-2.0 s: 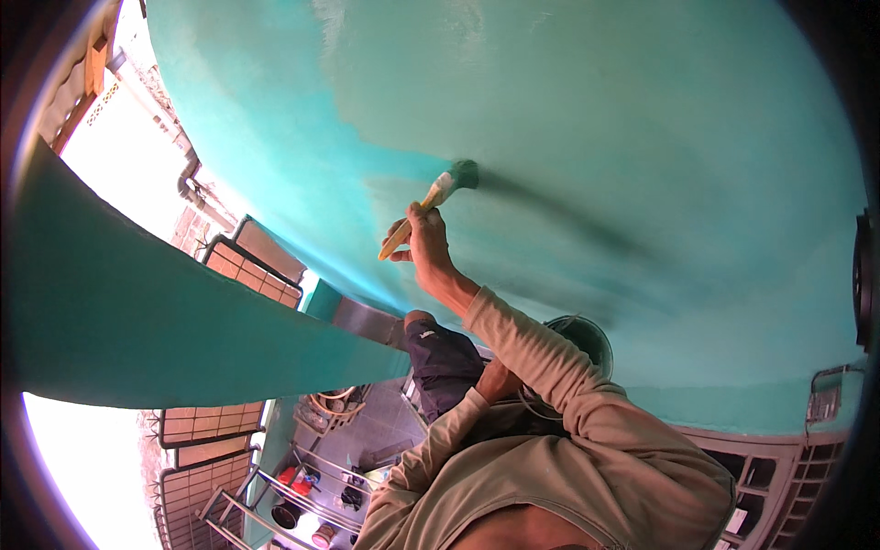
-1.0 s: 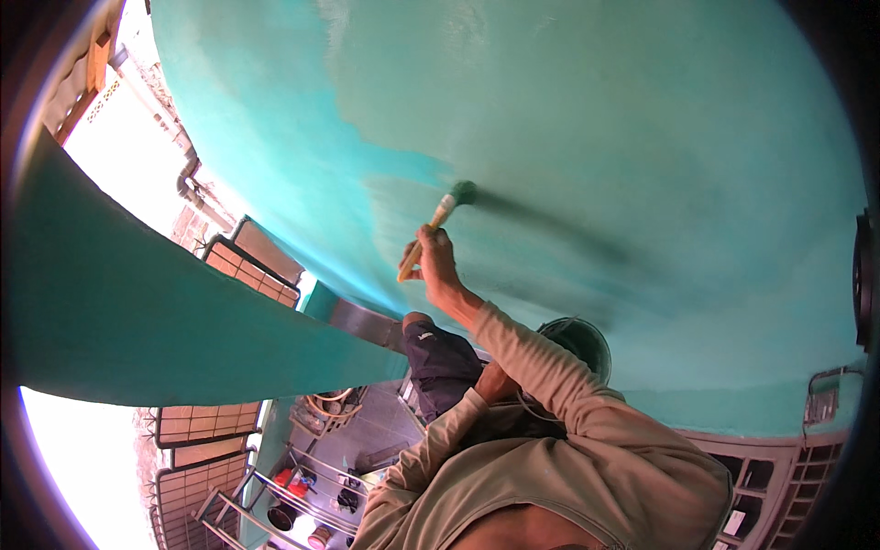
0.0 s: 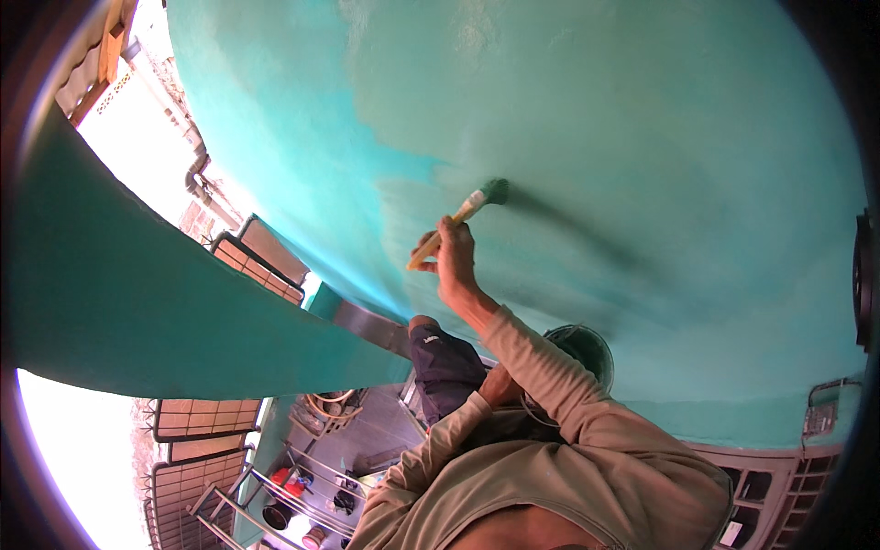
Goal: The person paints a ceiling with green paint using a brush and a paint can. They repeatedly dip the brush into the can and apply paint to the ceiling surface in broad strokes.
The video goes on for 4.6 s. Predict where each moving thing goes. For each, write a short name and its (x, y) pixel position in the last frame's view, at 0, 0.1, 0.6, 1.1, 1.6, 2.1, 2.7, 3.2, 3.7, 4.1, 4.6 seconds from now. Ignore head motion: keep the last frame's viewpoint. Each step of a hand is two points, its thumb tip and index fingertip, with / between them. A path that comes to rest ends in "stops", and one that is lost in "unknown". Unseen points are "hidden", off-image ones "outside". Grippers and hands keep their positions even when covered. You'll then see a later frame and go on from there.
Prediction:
paintbrush with yellow handle: (461, 216) (441, 208) (431, 212) (460, 241) (423, 200) (437, 231) (404, 191) (390, 194) (382, 189) (400, 208) (419, 218)
small bucket of green paint: (571, 368) (570, 367) (566, 370) (569, 366) (568, 372) (570, 367) (557, 381) (564, 376) (566, 374) stops
right hand: (441, 219)/(436, 229) (422, 211)/(417, 220) (433, 220)/(425, 234) (449, 245)/(443, 253) (422, 207)/(417, 224) (437, 242)/(432, 251) (406, 199)/(402, 211) (394, 203)/(388, 215) (385, 193)/(381, 207) (399, 212)/(396, 225) (412, 223)/(410, 237)

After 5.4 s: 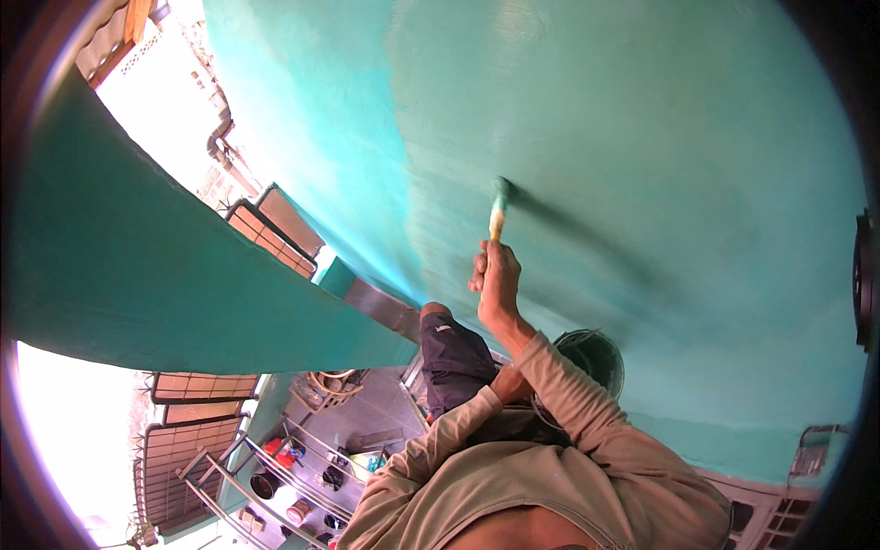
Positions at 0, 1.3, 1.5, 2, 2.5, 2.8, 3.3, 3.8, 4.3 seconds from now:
paintbrush with yellow handle: (495, 232) (452, 179) (410, 185) (491, 236) (475, 197) (408, 165) (559, 247) (486, 235) (468, 226)
right hand: (496, 239)/(483, 246) (445, 182)/(433, 196) (404, 191)/(400, 208) (487, 245)/(477, 254) (458, 192)/(450, 202) (400, 166)/(391, 183) (559, 253)/(542, 263) (474, 235)/(467, 243) (466, 234)/(460, 245)

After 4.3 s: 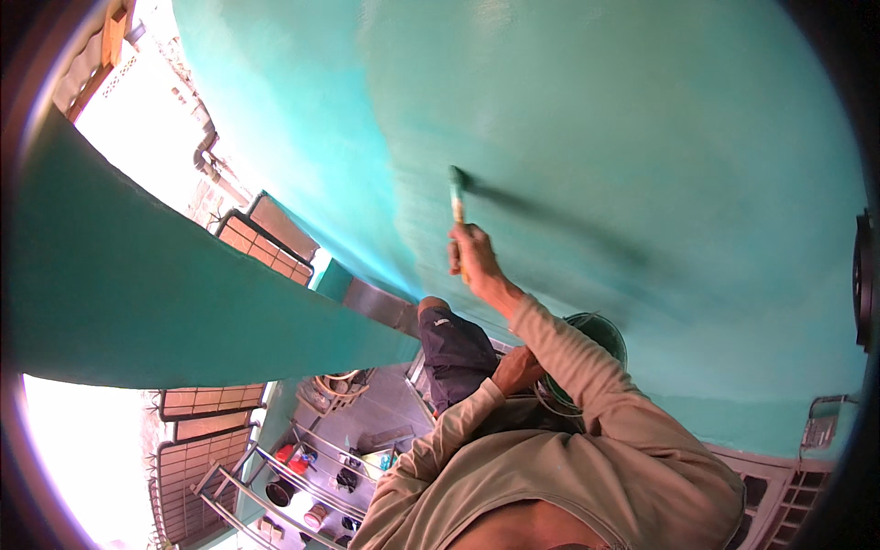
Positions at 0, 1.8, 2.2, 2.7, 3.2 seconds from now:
paintbrush with yellow handle: (458, 220) (622, 305) (605, 374) (576, 380) (574, 380)
left hand: (547, 366)/(549, 347) (546, 366)/(535, 347) (543, 365)/(531, 350) stops
right hand: (456, 228)/(452, 239) (626, 326)/(616, 327) (617, 387)/(618, 373) (539, 410)/(547, 395) (537, 400)/(540, 391)

